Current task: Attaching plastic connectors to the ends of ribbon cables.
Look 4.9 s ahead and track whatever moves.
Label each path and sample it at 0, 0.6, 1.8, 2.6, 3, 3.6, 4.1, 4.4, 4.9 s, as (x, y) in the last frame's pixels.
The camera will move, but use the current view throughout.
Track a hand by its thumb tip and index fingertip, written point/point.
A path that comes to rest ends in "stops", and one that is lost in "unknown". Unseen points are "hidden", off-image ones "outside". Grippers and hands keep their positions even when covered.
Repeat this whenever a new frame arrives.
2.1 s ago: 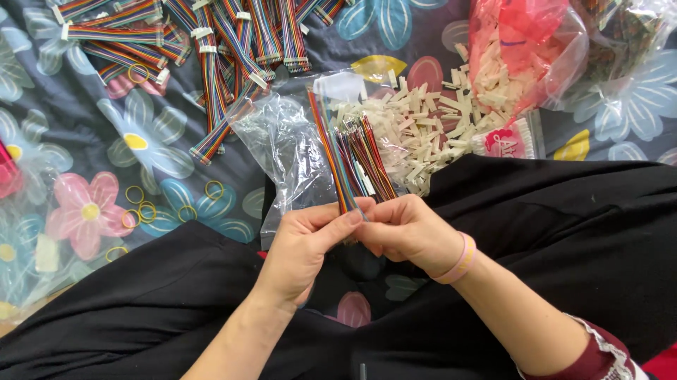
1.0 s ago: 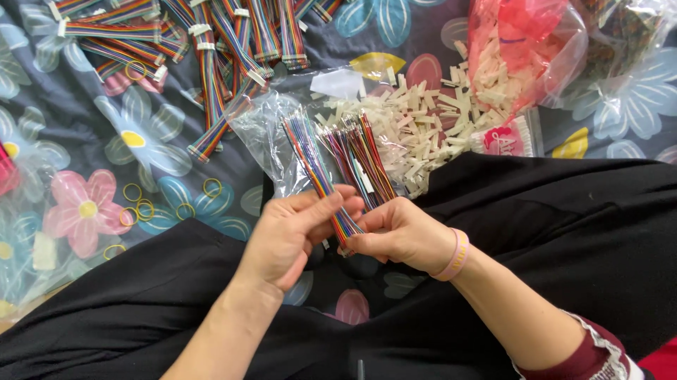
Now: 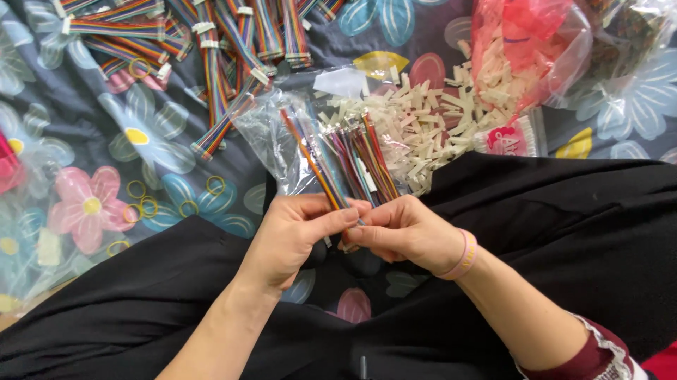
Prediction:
rainbow ribbon cable: (322, 179) (322, 193) (346, 263) (342, 262) (343, 263) (337, 254) (340, 241) (330, 242) (321, 265)
left hand: (359, 211)/(363, 208) (330, 179)/(344, 182) (374, 235)/(373, 247) (367, 232)/(370, 240) (371, 229)/(375, 240) (369, 207)/(376, 209) (367, 207)/(377, 204) (357, 208)/(367, 203) (353, 243)/(363, 249)
right hand: (350, 235)/(358, 254) (345, 244)/(352, 261) (367, 203)/(355, 213) (365, 200)/(384, 230) (360, 207)/(351, 212) (376, 186)/(362, 190) (372, 184)/(361, 186) (370, 202)/(353, 183) (357, 223)/(361, 206)

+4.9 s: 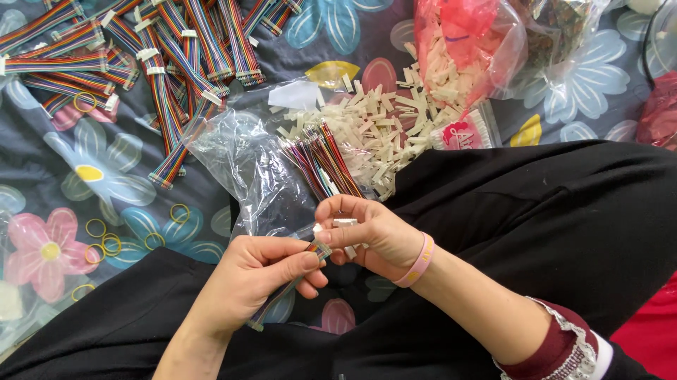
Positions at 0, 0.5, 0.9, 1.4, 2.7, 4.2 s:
rainbow ribbon cable: (288, 287) (282, 296) (252, 290) (249, 290) (252, 283) (263, 274)
white plastic connector: (320, 232) (318, 256) (323, 244) (320, 246) (314, 243) (318, 237)
handful of white plastic connectors: (348, 234) (355, 251) (358, 252) (362, 250) (352, 229) (353, 223)
left hand: (318, 260)/(330, 264) (319, 281)/(333, 279) (308, 261)/(307, 279) (307, 265)/(306, 276) (301, 255)/(307, 265) (298, 232)/(300, 243)
right hand: (320, 239)/(323, 221) (321, 257)/(313, 258) (329, 244)/(320, 240) (325, 242)/(313, 240) (312, 245)/(315, 236) (315, 237)/(317, 228)

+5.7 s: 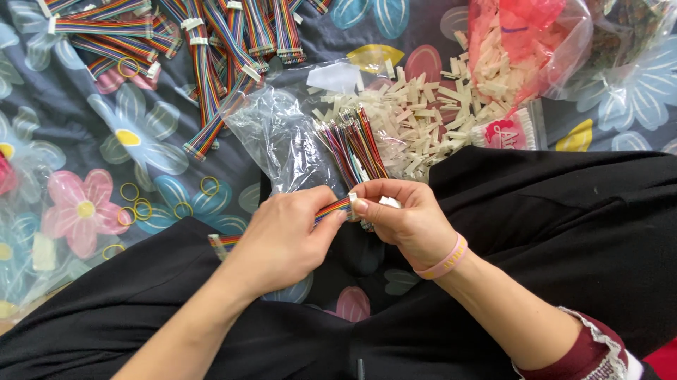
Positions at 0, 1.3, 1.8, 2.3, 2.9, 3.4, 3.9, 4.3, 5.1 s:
rainbow ribbon cable: (288, 225) (342, 194) (320, 226) (312, 262) (316, 185) (305, 211) (294, 226) (346, 289) (340, 285)
white plastic connector: (353, 206) (353, 248) (333, 292) (343, 343) (343, 299) (343, 272) (337, 285) (336, 346) (332, 339)
handful of white plastic connectors: (388, 204) hidden hidden hidden (378, 240) (377, 250) (372, 262) hidden hidden
left hand: (338, 215)/(332, 224) (316, 224)/(326, 249) (278, 202)/(348, 212) (271, 207)/(334, 204) (352, 234)/(359, 218) (313, 192)/(328, 194) (255, 168)/(275, 165) (367, 240)/(374, 243) (365, 237)/(372, 242)
right hand: (351, 203)/(352, 199) (358, 230)/(370, 255) (341, 272)/(348, 303) (345, 316)/(339, 342) (344, 252)/(364, 267) (340, 271)/(344, 275) (339, 291)/(337, 293) (360, 208)/(342, 219) (360, 205)/(352, 218)

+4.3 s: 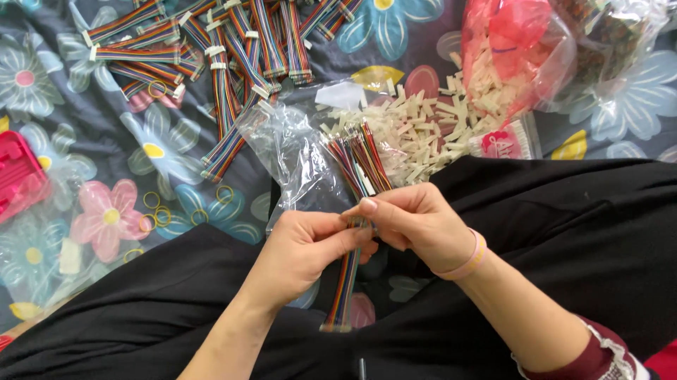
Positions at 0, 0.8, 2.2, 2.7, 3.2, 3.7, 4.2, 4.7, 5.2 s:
rainbow ribbon cable: (345, 277) (340, 273) (339, 251) (310, 271) (310, 274) (300, 269) (278, 277) stops
white plastic connector: (335, 328) (332, 322) hidden (278, 310) (276, 311) hidden hidden hidden hidden
white plastic connector: hidden hidden hidden (356, 215) (352, 226) (352, 237) (351, 244) stops
left hand: (365, 232)/(372, 236) (363, 229)/(369, 234) (366, 220)/(376, 220) (345, 235)/(353, 237) (349, 242)/(358, 243) (346, 248)/(355, 250) (335, 261)/(339, 266) stops
right hand: (358, 201)/(341, 212) (358, 200)/(351, 213) (364, 193)/(358, 199) (353, 219)/(338, 198) (350, 228)/(338, 202) (353, 239)/(344, 223) (351, 249)/(341, 237) stops

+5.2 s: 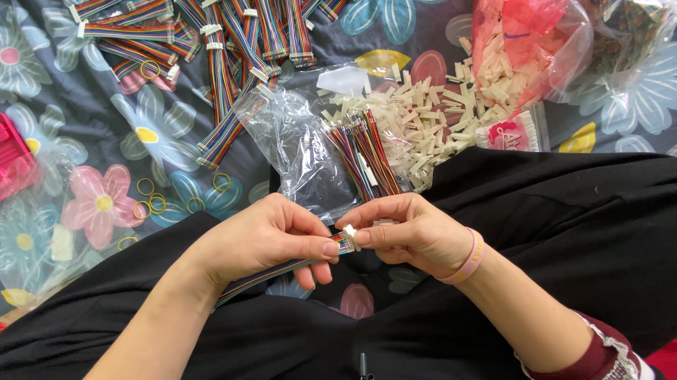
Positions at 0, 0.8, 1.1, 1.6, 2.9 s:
rainbow ribbon cable: (279, 270) (275, 270) (277, 273) (286, 263) (218, 105)
white plastic connector: (352, 236) (347, 238) (346, 233) (348, 229) (254, 104)
left hand: (338, 255)/(341, 262) (336, 254)/(335, 262) (338, 249)/(339, 256) (331, 242)/(337, 262) (242, 131)/(246, 133)
right hand: (358, 243)/(347, 227) (350, 242)/(343, 226) (345, 236)/(343, 222) (342, 229)/(340, 220) (328, 249)/(327, 248)

